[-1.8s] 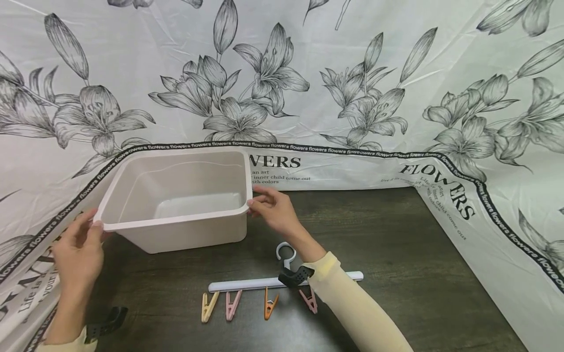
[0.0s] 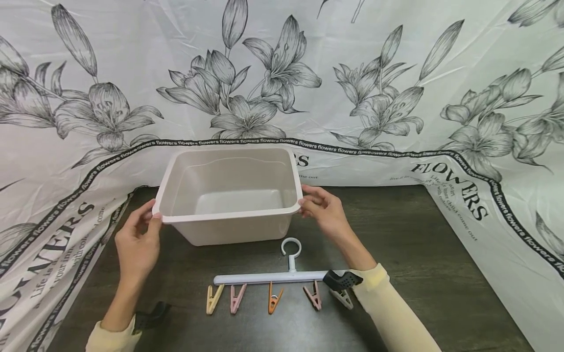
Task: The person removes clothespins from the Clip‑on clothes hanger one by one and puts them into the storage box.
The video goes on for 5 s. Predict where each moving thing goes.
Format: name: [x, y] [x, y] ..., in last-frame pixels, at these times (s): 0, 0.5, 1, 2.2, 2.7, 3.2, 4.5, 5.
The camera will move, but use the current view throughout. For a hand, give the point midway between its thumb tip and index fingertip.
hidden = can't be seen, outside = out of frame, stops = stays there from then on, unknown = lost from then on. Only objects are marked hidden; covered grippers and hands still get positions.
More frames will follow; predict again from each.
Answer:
beige plastic storage box: [231, 197] [249, 196] [264, 194] [294, 192] stops
left hand: [152, 208] [172, 206] [190, 204] [227, 199] [228, 201] [226, 225] [248, 285] [245, 287]
right hand: [297, 195] [315, 195] [330, 194] [362, 193] [365, 197] [354, 229] [330, 283] [332, 282]

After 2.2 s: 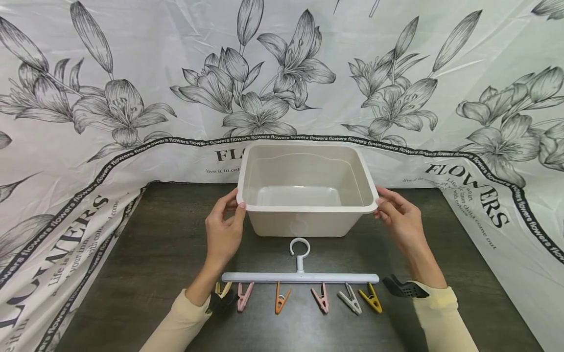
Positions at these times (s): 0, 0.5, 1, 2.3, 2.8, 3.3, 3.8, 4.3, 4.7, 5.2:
pale blue clip-on clothes hanger: [300, 278] [300, 278] [300, 278] [300, 280] [300, 279] [299, 265] [295, 260] [292, 244] [285, 239] [278, 230]
yellow clothespin: [372, 299] [372, 299] [372, 299] [375, 307] [376, 306] [380, 294] [382, 289] [378, 270] [367, 256] [355, 241]
light grey clothespin: [351, 300] [351, 300] [351, 300] [351, 304] [352, 302] [354, 287] [354, 283] [349, 262] [339, 255] [330, 241]
left hand: [238, 197] [239, 198] [236, 223] [257, 283] [254, 285] [250, 275] [252, 269] [254, 252] [247, 248] [234, 242]
right hand: [375, 193] [377, 198] [365, 230] [340, 284] [343, 283] [345, 270] [345, 263] [341, 247] [334, 241] [345, 218]

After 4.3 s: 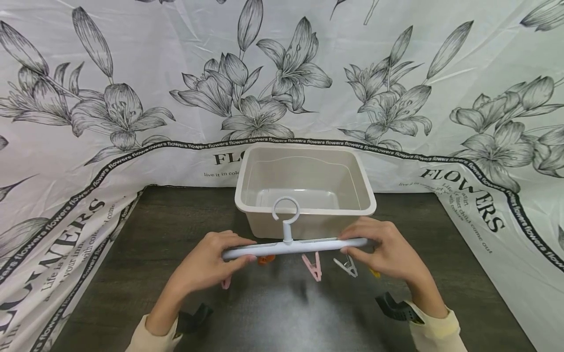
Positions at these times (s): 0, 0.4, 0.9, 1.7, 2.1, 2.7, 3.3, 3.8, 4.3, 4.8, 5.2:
pale blue clip-on clothes hanger: [290, 246] [284, 242] [276, 233] [274, 224] stops
yellow clothespin: [375, 273] [364, 259] [353, 244] [346, 225] [345, 219] [348, 217] [350, 217] stops
light grey clothespin: [347, 265] [337, 257] [328, 244] [317, 231] stops
left hand: [252, 256] [245, 251] [232, 245] [227, 239] [226, 244] [231, 245] stops
right hand: [339, 250] [332, 244] [343, 220] [343, 225] [343, 221] [348, 217] [351, 216] [353, 214] [353, 213] stops

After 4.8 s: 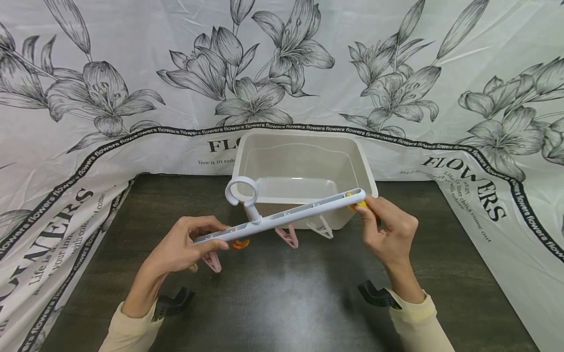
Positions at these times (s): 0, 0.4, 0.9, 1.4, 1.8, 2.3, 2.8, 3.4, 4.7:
pale blue clip-on clothes hanger: [271, 220] [270, 220] [269, 220] [268, 218] [267, 217] [266, 216] [261, 210] [260, 215] [263, 220]
yellow clothespin: [357, 205] [354, 207] [359, 203] [351, 207] [348, 211] [358, 204] [358, 204] [367, 198] [363, 173]
light grey clothespin: [322, 228] [319, 226] [316, 229] [311, 226] [311, 227] [309, 225] [304, 217] [301, 225] [303, 231]
left hand: [225, 242] [225, 241] [224, 240] [222, 236] [220, 236] [219, 236] [214, 233] [212, 235] [216, 239]
right hand: [357, 201] [355, 201] [354, 199] [350, 208] [349, 211] [349, 205] [350, 206] [360, 198] [357, 174]

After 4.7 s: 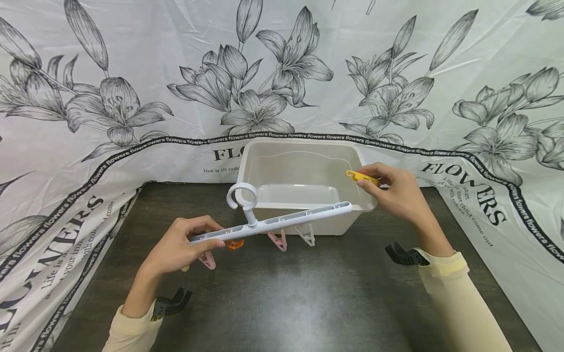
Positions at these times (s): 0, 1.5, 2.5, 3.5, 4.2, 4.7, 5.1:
yellow clothespin: [362, 178] [317, 200] stops
right hand: [357, 179] [349, 172] [353, 190] [342, 216] [316, 224] [305, 226] [308, 226]

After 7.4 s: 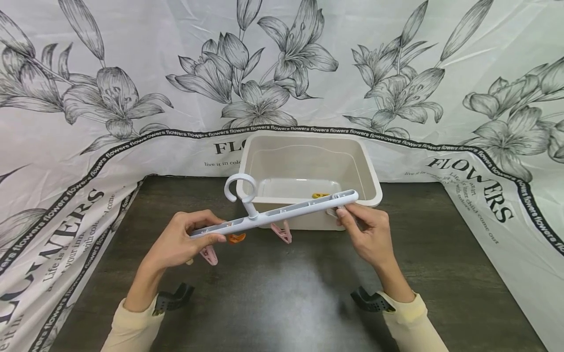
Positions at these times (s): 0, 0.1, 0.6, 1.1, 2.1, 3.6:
right hand: [336, 212] [335, 212] [334, 212] [333, 213] [332, 223] [330, 223]

